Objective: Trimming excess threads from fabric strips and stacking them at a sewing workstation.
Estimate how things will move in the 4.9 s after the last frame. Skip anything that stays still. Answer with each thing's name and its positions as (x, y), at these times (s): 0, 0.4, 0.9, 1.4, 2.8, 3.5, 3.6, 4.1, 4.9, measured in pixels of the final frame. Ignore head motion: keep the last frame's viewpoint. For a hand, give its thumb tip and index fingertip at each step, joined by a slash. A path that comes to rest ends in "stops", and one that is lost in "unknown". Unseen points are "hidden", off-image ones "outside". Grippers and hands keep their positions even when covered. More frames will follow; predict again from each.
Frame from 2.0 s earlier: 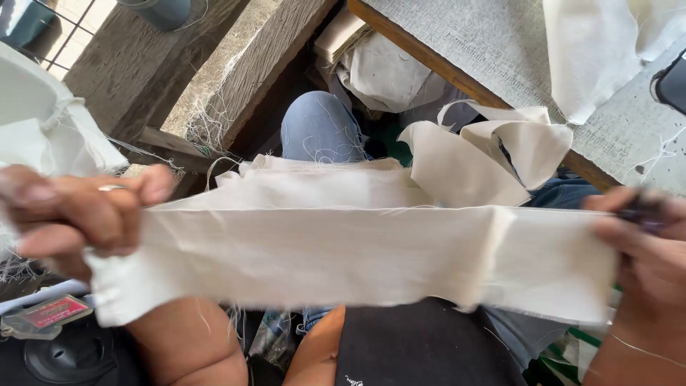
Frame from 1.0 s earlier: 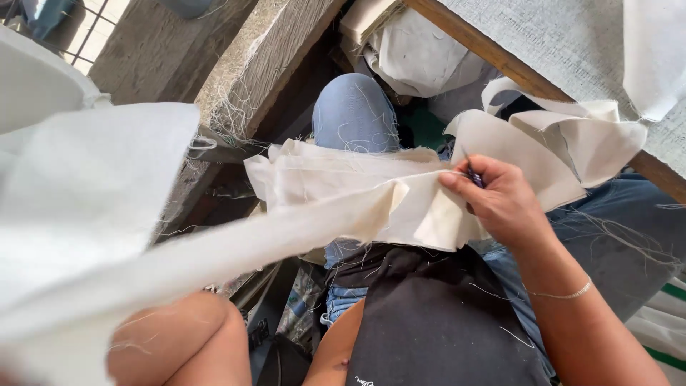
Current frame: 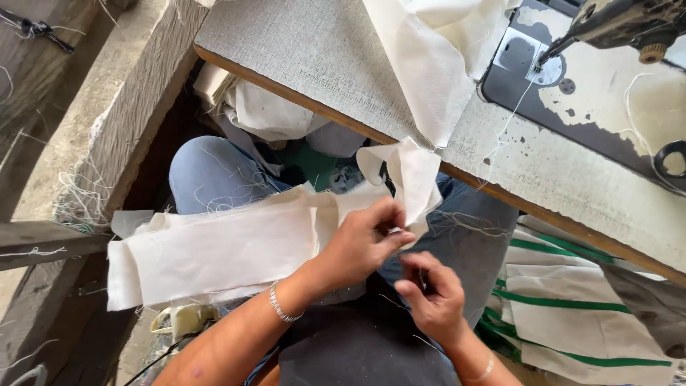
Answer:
black thread snips: (422, 279) (394, 251) (393, 254) (390, 258) (457, 203) (471, 249) (485, 255) (458, 271) (368, 280)
white fabric strip: (405, 193) (386, 227) (377, 230) (343, 285) (189, 311) (234, 249) stops
white fabric strip: (429, 75) (429, 75) (429, 75) (429, 75) (429, 75) (429, 75) (421, 135) (370, 281) (261, 337)
left hand: (411, 236)/(394, 233) (386, 263)/(399, 213) (370, 261)/(385, 221) (332, 338)/(352, 324) unknown
right hand: (400, 285)/(402, 261) (399, 255)/(400, 241) (399, 261)/(396, 241) (394, 261)/(393, 254) (429, 221)/(430, 208) (457, 224)/(453, 228) (472, 231)/(465, 237) (434, 273)/(444, 244) (379, 291)/(377, 277)

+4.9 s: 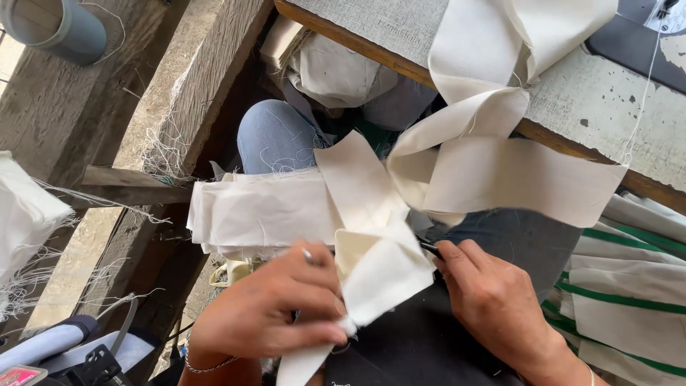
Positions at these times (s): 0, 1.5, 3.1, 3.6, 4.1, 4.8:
black thread snips: (431, 249) (479, 231) hidden (464, 221) (516, 272) (453, 229)
white fabric strip: (375, 257) (436, 210) (364, 242) (351, 200) (281, 215) (281, 215)
white fabric strip: (482, 150) (482, 150) (482, 150) (482, 150) (498, 146) (440, 183)
left hand: (344, 329)/(330, 321) (396, 304)/(432, 214) (128, 214)/(122, 210) (311, 195)/(309, 171) (501, 181)/(481, 175) (448, 254)/(458, 188)
right hand: (441, 260)/(441, 246) (442, 233)/(446, 191) unknown

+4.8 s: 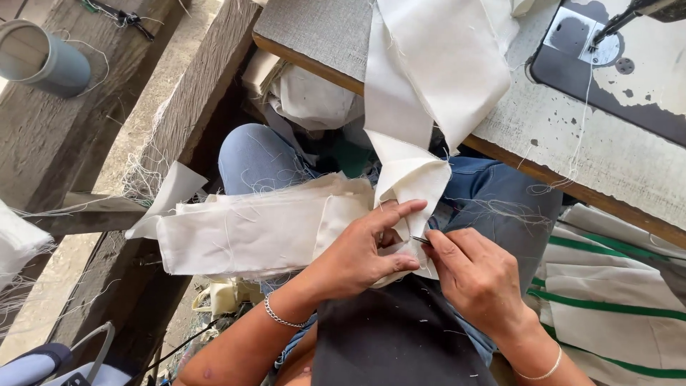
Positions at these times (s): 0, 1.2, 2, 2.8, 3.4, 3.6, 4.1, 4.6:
black thread snips: (423, 241) (416, 240) (415, 266) (460, 204) (472, 189) (457, 212) (407, 252) (411, 211)
white fabric strip: (407, 198) (361, 264) (310, 311) (255, 247) (319, 207) (310, 210) (288, 233) (283, 226)
left hand: (419, 265)/(425, 203) (358, 335)/(378, 299) outside outside (347, 245)/(332, 228) (245, 186)/(234, 150) (211, 232)/(205, 235) (215, 234)/(208, 234)
right hand: (434, 242)/(429, 232) (423, 243)/(424, 234) (393, 268)/(391, 269) (432, 212)/(436, 214) (438, 186)/(435, 180) (445, 211)/(444, 187) (413, 260)/(407, 242) (421, 222)/(419, 208)

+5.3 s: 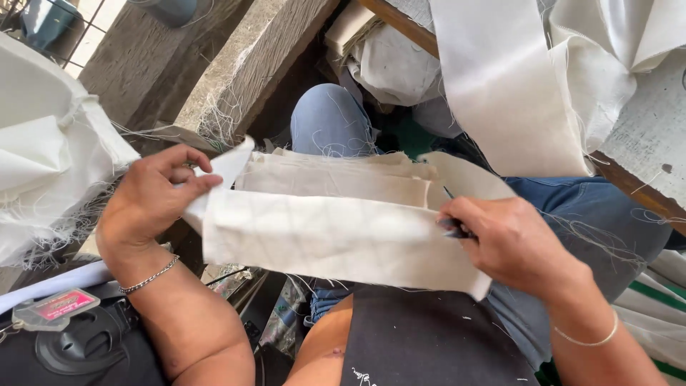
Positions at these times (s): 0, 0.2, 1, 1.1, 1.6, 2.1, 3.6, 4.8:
black thread snips: (454, 227) (428, 203) (563, 223) (555, 249) (513, 257) (487, 225) (544, 174) (425, 260)
white fabric strip: (332, 238) (324, 209) (326, 199) stops
white fabric strip: (509, 102) (509, 102) (528, 92) (540, 106) (472, 183) (479, 196) (449, 255) (370, 324)
left hand: (220, 180)/(207, 176) (228, 161)/(208, 159) (581, 216)/(592, 194) (579, 198)/(598, 174) (460, 223)/(452, 207) (471, 249)/(455, 236) (385, 334)/(373, 309) unknown
right hand: (468, 230)/(449, 221) (432, 205)/(420, 188) (543, 198)/(549, 208) (537, 215)/(550, 232) (480, 254)/(509, 226) (498, 228)/(495, 227) (590, 177)/(557, 177) (405, 281)/(406, 263)

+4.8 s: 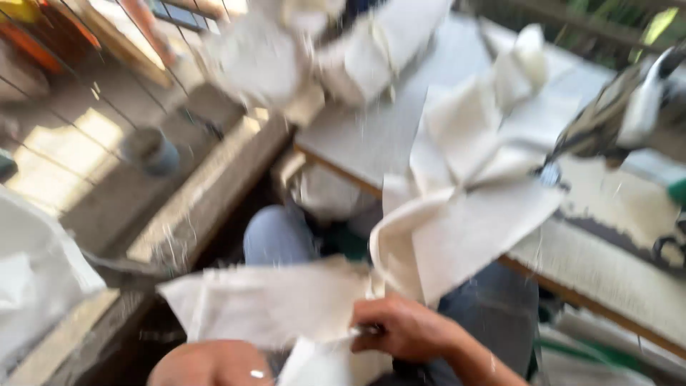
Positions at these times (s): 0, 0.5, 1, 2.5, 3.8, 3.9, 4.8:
black thread snips: (367, 329) (405, 312) (435, 299) (430, 298) (449, 323) (433, 313) (429, 274)
white fabric strip: (327, 361) (271, 348) (223, 337) (309, 273) stops
white fabric strip: (450, 236) (450, 236) (450, 236) (450, 236) (383, 263) (392, 282) (381, 282)

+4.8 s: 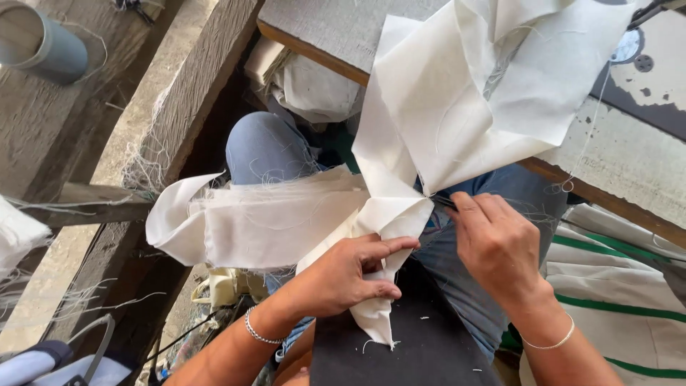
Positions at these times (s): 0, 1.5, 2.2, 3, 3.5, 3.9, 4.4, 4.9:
black thread snips: (444, 202) (467, 234) (457, 238) (523, 244) (434, 191) (455, 162) (451, 168) (410, 238)
white fabric strip: (381, 231) (250, 273) (256, 225) stops
white fabric strip: (461, 107) (461, 107) (461, 107) (427, 184) (421, 179) (420, 204) (413, 208) (404, 225)
left hand: (399, 293)/(418, 240) (121, 219)/(86, 191) (419, 142)/(393, 130) (403, 274)/(393, 229) (376, 248)/(398, 255) (393, 247)/(395, 232) (375, 247)/(384, 247) (382, 249)/(376, 250)
right hand: (454, 204)/(457, 199) (462, 234)/(458, 217) (440, 233)/(450, 213) (479, 225)/(512, 186) (436, 203)/(440, 182) (460, 169)/(467, 156) (459, 165)/(459, 156) (417, 241)/(421, 232)

